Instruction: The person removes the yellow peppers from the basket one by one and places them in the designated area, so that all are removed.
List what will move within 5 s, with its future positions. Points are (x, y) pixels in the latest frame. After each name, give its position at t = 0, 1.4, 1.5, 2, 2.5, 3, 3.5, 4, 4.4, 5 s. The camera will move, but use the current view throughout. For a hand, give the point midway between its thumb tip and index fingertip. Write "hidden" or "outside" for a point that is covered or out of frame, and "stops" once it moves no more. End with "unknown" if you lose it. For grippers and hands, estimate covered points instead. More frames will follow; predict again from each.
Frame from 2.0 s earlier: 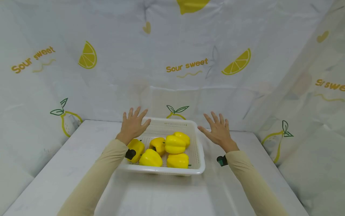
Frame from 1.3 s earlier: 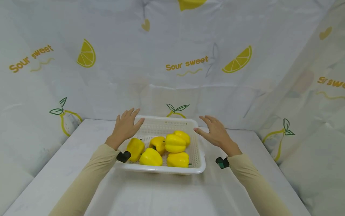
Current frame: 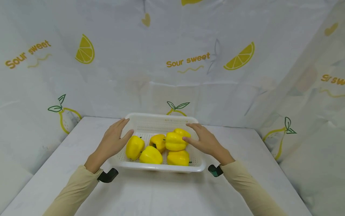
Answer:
yellow bell pepper: (176, 142) (176, 142) (176, 142) (176, 142) (176, 141) (176, 141) (178, 140) (178, 137) (179, 136) (180, 134)
left hand: (134, 126) (128, 141) (127, 141) stops
right hand: (189, 132) (177, 141) (177, 141) (176, 142) (178, 142) (178, 142) (180, 141) (180, 138) (181, 136) (182, 134)

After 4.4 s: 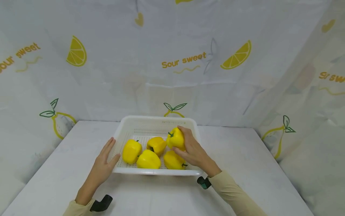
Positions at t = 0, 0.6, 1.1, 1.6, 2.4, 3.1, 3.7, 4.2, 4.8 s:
yellow bell pepper: (176, 139) (178, 137) (186, 132) (191, 128) (201, 125) (205, 124) (208, 126) (208, 129) (210, 132)
right hand: (179, 138) (180, 137) (187, 131) (195, 128) (204, 124) (210, 123) (213, 125) (212, 127) (214, 132)

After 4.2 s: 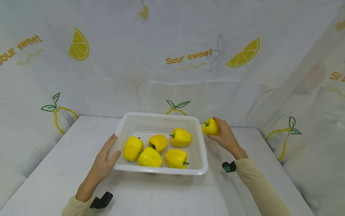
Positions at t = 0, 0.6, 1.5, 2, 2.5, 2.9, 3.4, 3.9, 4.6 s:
yellow bell pepper: (211, 128) (213, 131) (212, 136) stops
right hand: (216, 127) (217, 131) (216, 135) (214, 135) (214, 135) (215, 134) (213, 134) (210, 134) (203, 136)

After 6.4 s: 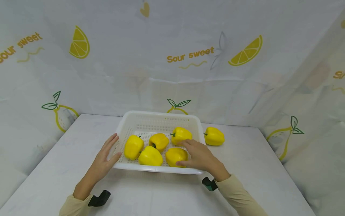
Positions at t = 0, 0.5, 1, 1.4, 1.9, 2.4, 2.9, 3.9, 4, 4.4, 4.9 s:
yellow bell pepper: (176, 157) (177, 157) (179, 155) (179, 155) (178, 156) (178, 155) (181, 156) (182, 153) (182, 152) (182, 149) (183, 146)
right hand: (180, 155) (181, 159) (181, 157) (182, 156) (182, 157) (182, 156) (182, 156) (181, 153) (181, 153) (182, 150) (186, 147)

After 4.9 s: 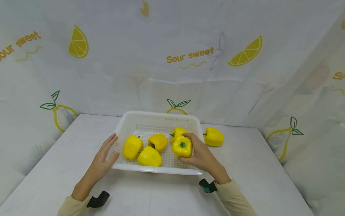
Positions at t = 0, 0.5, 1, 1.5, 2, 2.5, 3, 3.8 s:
yellow bell pepper: (182, 147) (192, 143) (201, 142) (209, 140) (216, 141) (216, 145) (216, 149) (216, 150)
right hand: (185, 147) (193, 144) (204, 143) (211, 141) (218, 142) (219, 146) (219, 149) (219, 151)

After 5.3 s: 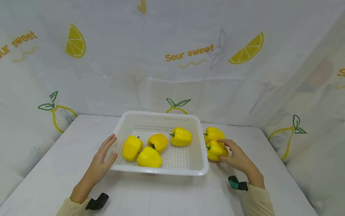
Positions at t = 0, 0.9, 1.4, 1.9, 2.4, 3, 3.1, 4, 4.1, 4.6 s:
right hand: (222, 149) (220, 145) (217, 144) (210, 143) (200, 141) (193, 141) (193, 140) (185, 138) (185, 138) (183, 140)

